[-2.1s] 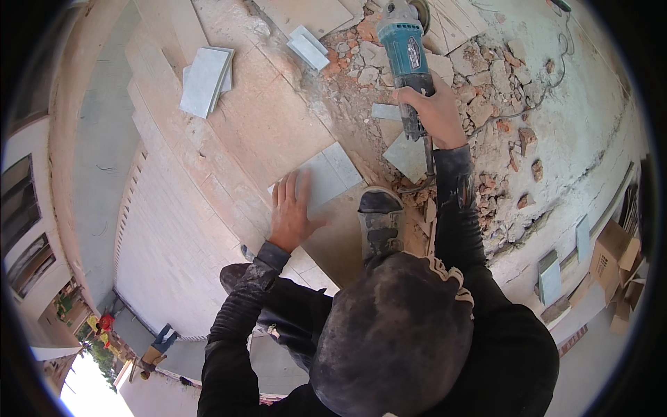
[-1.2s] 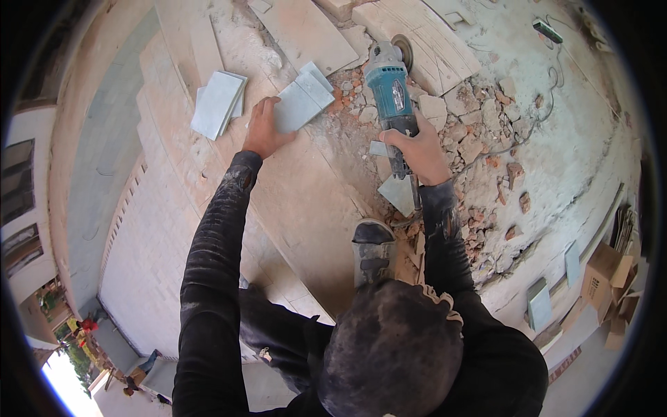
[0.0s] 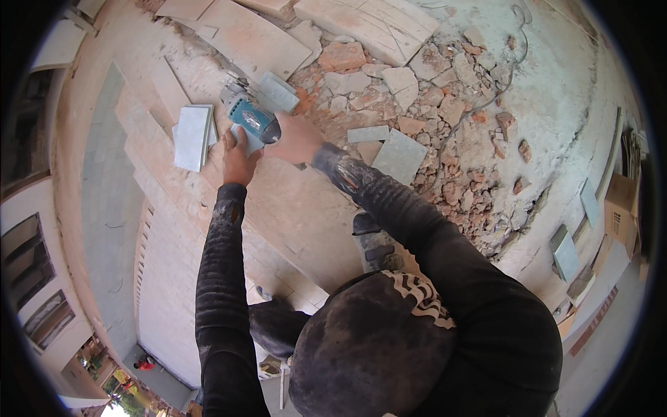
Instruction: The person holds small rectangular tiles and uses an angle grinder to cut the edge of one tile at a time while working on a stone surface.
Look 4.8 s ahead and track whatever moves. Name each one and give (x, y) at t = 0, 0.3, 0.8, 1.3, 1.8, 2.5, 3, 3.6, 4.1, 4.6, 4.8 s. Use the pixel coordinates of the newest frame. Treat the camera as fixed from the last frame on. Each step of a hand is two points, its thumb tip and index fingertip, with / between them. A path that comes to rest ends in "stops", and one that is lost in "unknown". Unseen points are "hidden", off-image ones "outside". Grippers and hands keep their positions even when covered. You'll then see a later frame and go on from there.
teal angle grinder: (251, 115) (249, 115) (251, 114) (251, 114) (251, 114) (253, 116) (255, 116) (258, 119) (261, 121) (264, 124) (265, 125)
right hand: (264, 151)/(281, 122) (266, 149)/(279, 123) (265, 146)/(280, 120) (265, 145)/(281, 120) (266, 144)/(282, 121) (266, 147)/(282, 124) (267, 147)/(283, 125) (271, 148)/(285, 126) (274, 150)/(288, 130) (279, 154)/(292, 134) (281, 157)/(292, 134)

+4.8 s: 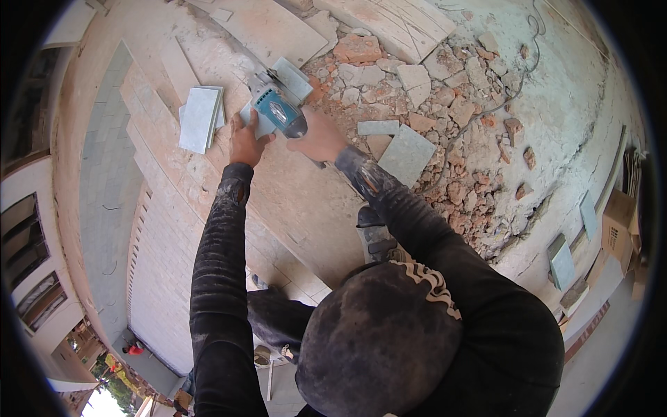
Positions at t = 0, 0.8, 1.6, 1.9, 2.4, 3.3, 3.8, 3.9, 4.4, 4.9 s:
teal angle grinder: (278, 111) (286, 116) (296, 125) (300, 129) (303, 131) (290, 118) (276, 107) stops
right hand: (292, 143)/(305, 121) (301, 152)/(313, 118) (312, 160)/(322, 132) (316, 163)/(325, 133) (321, 166)/(330, 142) (306, 152)/(316, 129) (292, 139)/(304, 120) (287, 136)/(300, 116) (277, 137)/(297, 113) (287, 136)/(301, 115)

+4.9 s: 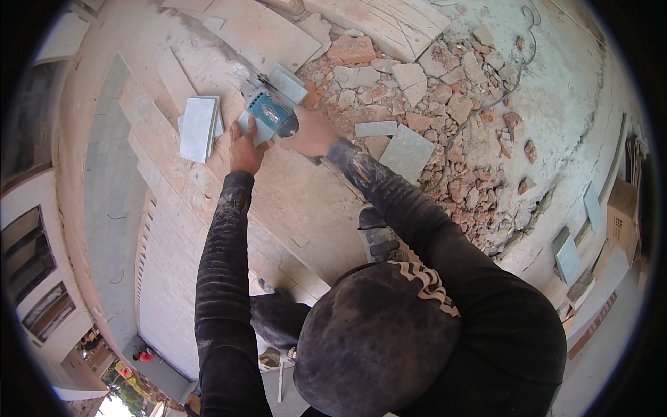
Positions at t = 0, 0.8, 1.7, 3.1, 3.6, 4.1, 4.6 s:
teal angle grinder: (270, 111) (275, 115) (282, 120) (295, 130) (287, 121) (267, 104) (265, 100)
right hand: (285, 142)/(298, 120) (290, 145)/(301, 126) (296, 152)/(307, 131) (311, 164)/(318, 143) (302, 155)/(311, 135) (281, 138)/(294, 118) (279, 136)/(289, 120)

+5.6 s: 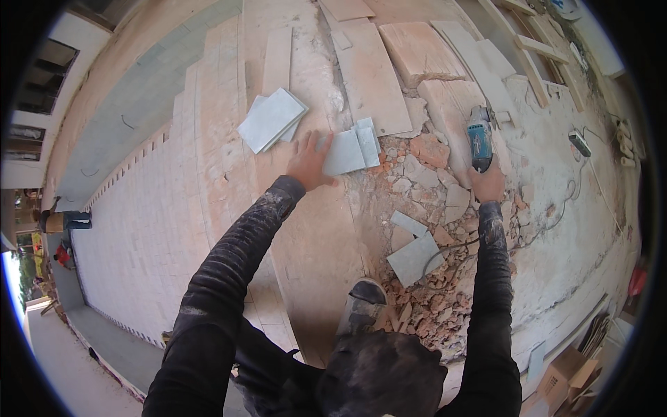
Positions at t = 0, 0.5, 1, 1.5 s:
pale blue-grey rectangular tile: (340, 153) (306, 120) (277, 111) (272, 121)
left hand: (334, 180)/(331, 130) (304, 147)/(294, 101) (278, 134)/(265, 93) (256, 115)/(243, 109)
right hand: (471, 168)/(491, 157) (471, 166)/(500, 151) (470, 163)/(499, 150) (341, 188)/(352, 180)

